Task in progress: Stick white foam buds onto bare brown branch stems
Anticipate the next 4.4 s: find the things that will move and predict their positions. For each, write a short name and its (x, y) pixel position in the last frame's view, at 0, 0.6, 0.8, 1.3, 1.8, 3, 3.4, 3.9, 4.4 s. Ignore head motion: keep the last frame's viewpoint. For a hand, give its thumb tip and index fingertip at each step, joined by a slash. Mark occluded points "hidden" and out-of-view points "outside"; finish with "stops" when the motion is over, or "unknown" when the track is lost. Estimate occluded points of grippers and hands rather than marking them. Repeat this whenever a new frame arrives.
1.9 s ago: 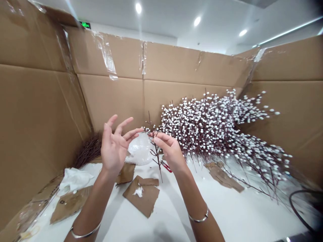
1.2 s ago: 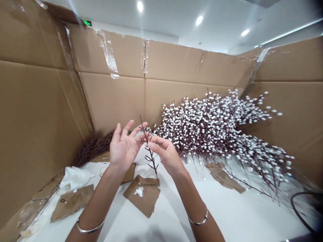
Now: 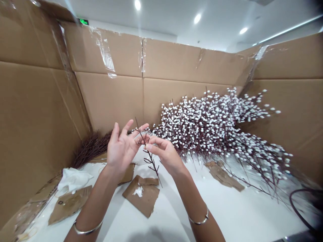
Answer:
bare brown branch stem: (148, 150) (149, 151) (149, 152) (150, 154) (150, 150) (162, 145) (154, 122) (153, 120) (157, 124)
left hand: (120, 122)/(135, 120) (118, 122)/(135, 119) (117, 121)/(134, 118) (115, 121)/(134, 117) (110, 119)/(130, 117) (157, 171)/(158, 177) (153, 159)/(152, 164) (153, 156)/(151, 162) (155, 159)/(152, 165)
right hand: (146, 146)/(148, 149) (146, 148)/(149, 150) (147, 148)/(149, 151) (147, 149)/(149, 152) (149, 147)/(150, 151) (170, 128)/(163, 126) (170, 129)/(162, 128) (169, 131)/(159, 130) (167, 130)/(160, 128)

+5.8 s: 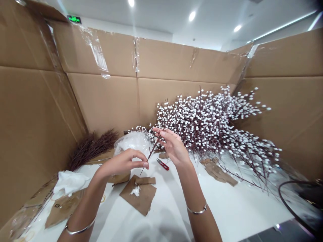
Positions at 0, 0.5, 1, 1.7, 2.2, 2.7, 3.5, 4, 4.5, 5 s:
bare brown branch stem: (156, 143) (156, 143) (151, 142) (151, 142) (151, 142) (150, 142) (149, 143) (149, 143) (150, 143) (153, 141)
left hand: (151, 165)/(150, 171) (143, 150)/(147, 149) (112, 132)/(126, 119) (105, 128)/(126, 119) (108, 136)/(123, 118) (115, 153)/(115, 124) (115, 155)/(113, 126) (116, 153)/(114, 125) (127, 137)/(130, 126) (150, 168)/(147, 176)
right hand: (161, 132)/(159, 130) (159, 133)/(160, 133) (152, 136)/(152, 137) (151, 137)/(152, 139) (152, 137)/(154, 139) (151, 138)/(153, 140) (149, 140)/(151, 141) (149, 140)/(151, 142) (150, 139)/(151, 140) (154, 135)/(155, 137)

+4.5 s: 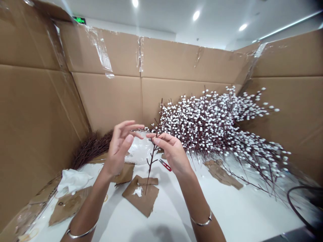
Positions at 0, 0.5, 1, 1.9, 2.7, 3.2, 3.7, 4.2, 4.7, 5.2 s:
bare brown branch stem: (154, 143) (157, 141) (154, 131) (142, 121) (153, 122) (155, 124) (150, 126) (147, 127) (146, 128) (148, 126)
left hand: (132, 137)/(135, 126) (154, 169)/(151, 177) (151, 161)/(148, 171) (148, 151)/(144, 162) (152, 149)/(151, 161) (143, 141)/(144, 147) unknown
right hand: (155, 139)/(156, 141) (158, 136)/(159, 137) (171, 126)/(152, 130) (178, 124)/(174, 142) (153, 136)/(146, 140) (153, 135)/(153, 136) (150, 137)/(151, 140) (145, 140)/(147, 143) (144, 142)/(147, 144) (147, 140)/(149, 142)

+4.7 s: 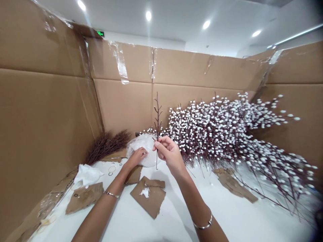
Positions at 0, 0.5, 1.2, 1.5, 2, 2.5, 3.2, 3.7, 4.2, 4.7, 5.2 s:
bare brown branch stem: (158, 130) (160, 128) (163, 130) (162, 130) (162, 131) (163, 130) (162, 129) (162, 129) (160, 139) (161, 140) (161, 137)
left hand: (146, 154)/(149, 153) (148, 155)/(149, 155) (152, 136)/(152, 134) (155, 137)/(153, 135) (155, 137)/(154, 135) (156, 138)/(155, 136) (156, 140)/(156, 138) (156, 138)/(155, 136) (155, 138)/(156, 136) (154, 136)/(154, 135) (154, 136)/(153, 134)

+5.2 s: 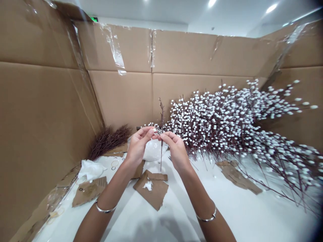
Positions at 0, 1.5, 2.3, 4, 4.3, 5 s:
bare brown branch stem: (162, 132) (163, 131) (163, 127) (171, 124) (170, 125) (165, 130)
left hand: (154, 130)/(154, 129) (156, 132)/(156, 129) (157, 133)/(158, 131) (161, 141)/(161, 147) (146, 142)/(145, 144) (144, 141)/(142, 141)
right hand: (161, 134)/(160, 139) (162, 134)/(161, 139) (161, 134)/(161, 137) (169, 130)/(165, 133) (168, 131)/(165, 133) (164, 133)/(162, 136)

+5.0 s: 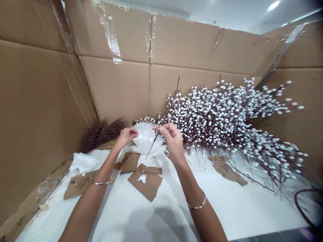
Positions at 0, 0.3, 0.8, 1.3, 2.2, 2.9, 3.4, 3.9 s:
bare brown branch stem: (162, 124) (159, 124) (158, 125) (158, 125) (158, 126) (161, 121) (169, 124) (165, 129)
left hand: (139, 135)/(138, 135) (150, 126)/(149, 123) (153, 127)/(152, 125) (153, 128)/(153, 128) (152, 127)/(152, 124) (157, 138)/(157, 143) (145, 133)/(145, 138) unknown
right hand: (161, 127)/(158, 130) (157, 129)/(155, 132) (157, 130)/(157, 135) (157, 131)/(157, 135) (156, 129)/(155, 133) (164, 125)/(163, 120) (167, 123)/(166, 124) (163, 125)/(160, 126)

